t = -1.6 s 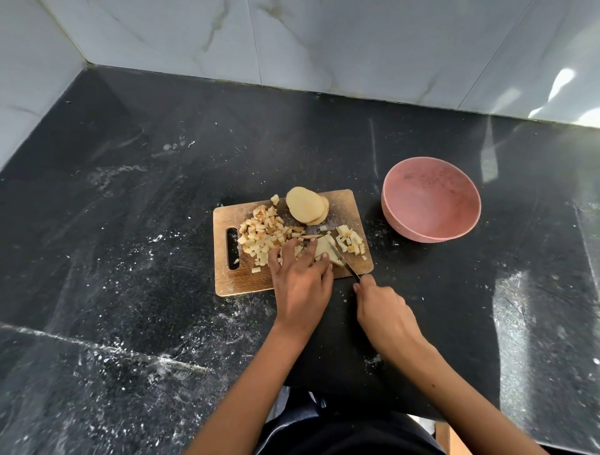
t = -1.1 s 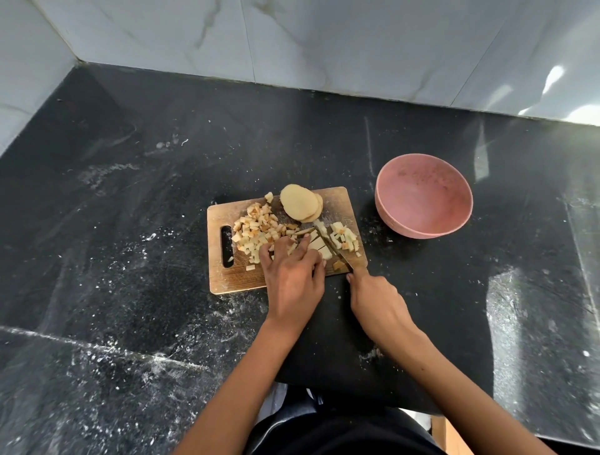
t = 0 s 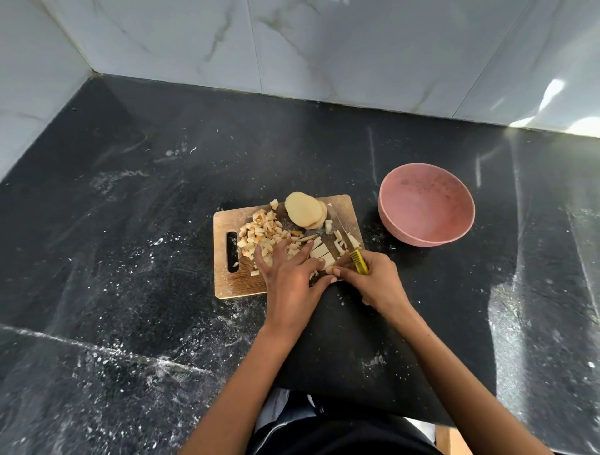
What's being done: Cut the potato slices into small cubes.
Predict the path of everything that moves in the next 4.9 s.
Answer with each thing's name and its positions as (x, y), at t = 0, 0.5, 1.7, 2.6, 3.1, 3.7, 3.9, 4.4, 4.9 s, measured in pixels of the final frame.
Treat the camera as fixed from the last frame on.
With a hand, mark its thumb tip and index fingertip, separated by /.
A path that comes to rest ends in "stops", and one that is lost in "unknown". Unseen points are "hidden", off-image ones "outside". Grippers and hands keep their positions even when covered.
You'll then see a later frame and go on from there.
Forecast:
small yellow-handled knife: (352, 247) (355, 252) (347, 282) (345, 269) (331, 258) (336, 268) (347, 282) (350, 278) (357, 275)
left hand: (331, 276)/(323, 266) (328, 272)/(324, 266) (324, 270)/(322, 265) stops
right hand: (333, 268)/(336, 266) (350, 258)/(353, 260) (350, 293)/(356, 304) (347, 278)/(351, 291) (338, 274)/(338, 270) (342, 280)/(343, 280) (358, 298)/(360, 300) (357, 290)/(363, 295) (341, 298)/(353, 291)

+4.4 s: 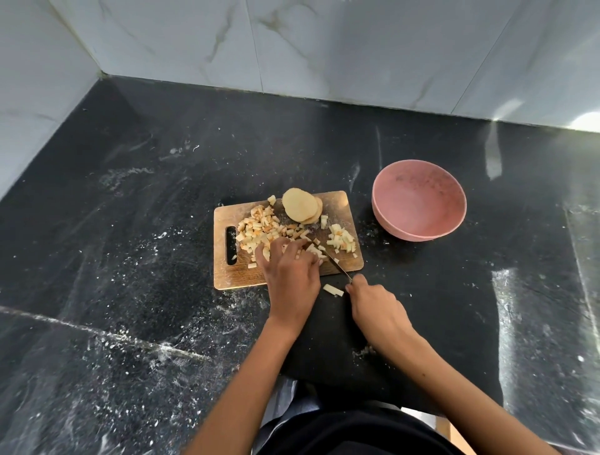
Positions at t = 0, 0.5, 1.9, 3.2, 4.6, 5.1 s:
small yellow-handled knife: (343, 271) (349, 268) (352, 283) (344, 278) (355, 287) (340, 262)
potato slice cut into strips: (315, 250) (314, 251) (326, 257) (316, 252) (316, 252) (310, 251)
short potato strip: (333, 290) (332, 290) (331, 258) (325, 264) hidden hidden
left hand: (315, 261)/(315, 261) (316, 265)/(313, 258) (326, 262)/(323, 266) (320, 261)/(321, 261) (320, 248)/(320, 244) (315, 252)/(305, 250)
right hand: (349, 283)/(355, 288) (333, 290)/(345, 284) (353, 297)/(361, 306) (349, 292)/(356, 302) (359, 292)/(373, 304) (344, 271)/(350, 279)

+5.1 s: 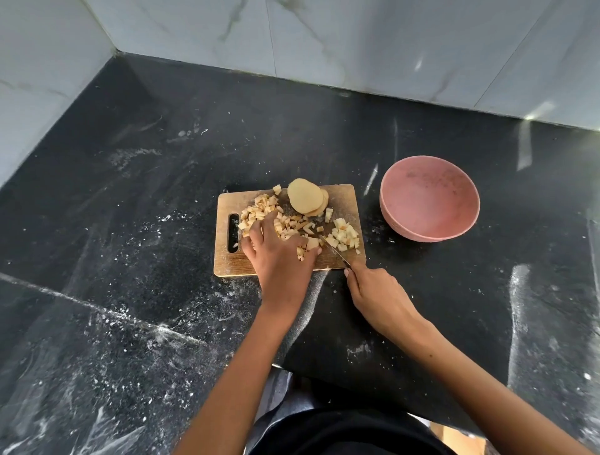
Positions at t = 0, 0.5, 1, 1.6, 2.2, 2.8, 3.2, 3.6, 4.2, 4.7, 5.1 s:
small yellow-handled knife: (341, 258) (337, 252) (338, 253) (343, 257) (345, 256) (322, 248) (331, 255) (342, 264) (334, 253) (323, 251) (333, 259)
left hand: (316, 246)/(306, 243) (320, 241)/(317, 243) (321, 240)/(319, 241) (317, 245)/(302, 247) (319, 247)/(312, 244) (316, 246)/(308, 239) (315, 247)/(311, 241) (316, 248)/(310, 241) (317, 252)/(310, 243) (310, 249)/(307, 254) (308, 250)/(307, 256)
right hand: (345, 267)/(350, 276) (349, 270)/(350, 269) (348, 269)/(351, 269) (344, 266)/(353, 278) (343, 261)/(351, 274) (334, 261)/(335, 265) (336, 269)/(342, 275) (350, 276)/(357, 277) (339, 264)/(347, 275) (328, 262)/(334, 271) (336, 269)/(346, 278)

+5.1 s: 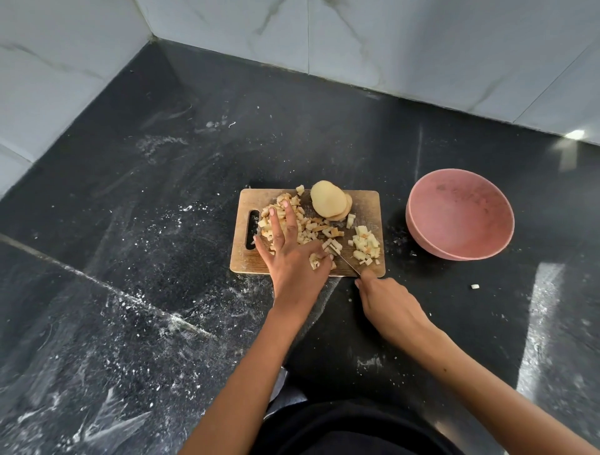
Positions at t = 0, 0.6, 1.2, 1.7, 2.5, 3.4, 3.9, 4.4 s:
small yellow-handled knife: (352, 267) (360, 272) (361, 253) (349, 251) (361, 263) (363, 228) (368, 224) (353, 235)
pile of diced potato: (287, 223) (287, 223) (287, 223) (287, 223) (287, 223) (309, 235) (307, 236) (300, 235)
left hand: (327, 255)/(325, 261) (329, 250)/(323, 254) (324, 235)/(330, 229) (318, 235)/(317, 227) (314, 229)/(316, 222) (284, 228)/(285, 207) (276, 246)/(278, 224) (296, 269)/(259, 224)
right hand: (354, 278)/(364, 288) (364, 283)/(372, 291) (363, 262)/(371, 278) (349, 261)/(352, 278) (360, 266)/(367, 268) (370, 254)/(369, 225) (360, 242)/(349, 230) (347, 262)/(349, 257)

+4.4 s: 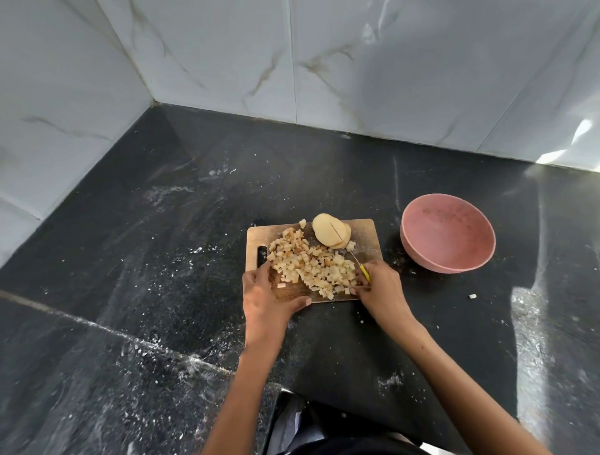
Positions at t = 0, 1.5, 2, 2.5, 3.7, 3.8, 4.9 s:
small yellow-handled knife: (356, 260) (342, 254) (360, 240) (350, 245) (358, 215) (356, 215) (400, 252)
large oval potato slice: (329, 230) (329, 230) (329, 230) (332, 230) (314, 216) (311, 216) (375, 268)
pile of diced potato: (308, 264) (304, 260) (310, 255) (318, 257) (318, 257) (318, 257) (296, 255)
left hand: (308, 297)/(268, 258) (303, 277)/(302, 269) (316, 251)/(316, 244) (340, 243)/(328, 225) (308, 224)/(305, 227) (304, 222)/(303, 226) (350, 273)/(351, 267)
right hand: (354, 286)/(355, 281) (333, 275)/(344, 288) (352, 257)/(347, 255) (358, 266)/(348, 269) (349, 233)/(354, 233) (339, 230)/(347, 231) (387, 273)/(400, 286)

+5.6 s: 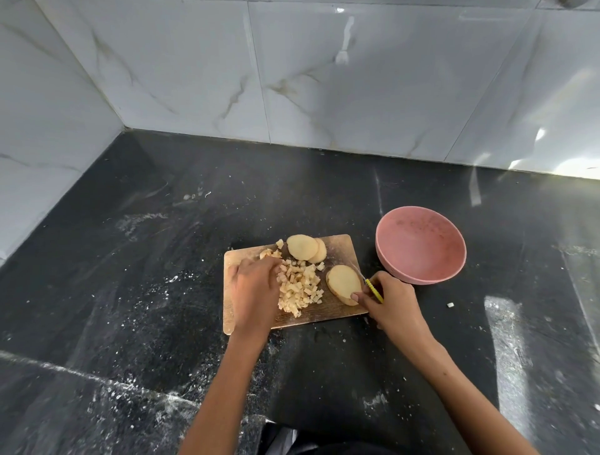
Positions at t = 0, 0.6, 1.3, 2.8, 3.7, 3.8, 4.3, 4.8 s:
small yellow-handled knife: (366, 281) (370, 279) (361, 286) (372, 315) (348, 282) (354, 287) (379, 318) (354, 289)
pile of diced potato: (292, 283) (275, 279) stops
left hand: (272, 269)/(280, 260) (360, 303)/(341, 277) (346, 305)/(335, 280) (342, 303)/(333, 277) (344, 294)/(341, 276) (345, 293)/(341, 276) (343, 302)/(338, 289) (336, 310)/(332, 297)
right hand: (352, 293)/(364, 291) (374, 289)/(377, 300) (367, 305)/(367, 295) (377, 335)/(381, 340) (351, 300)/(357, 289) (361, 311)/(361, 299) (381, 330)/(389, 339) (359, 303)/(362, 297)

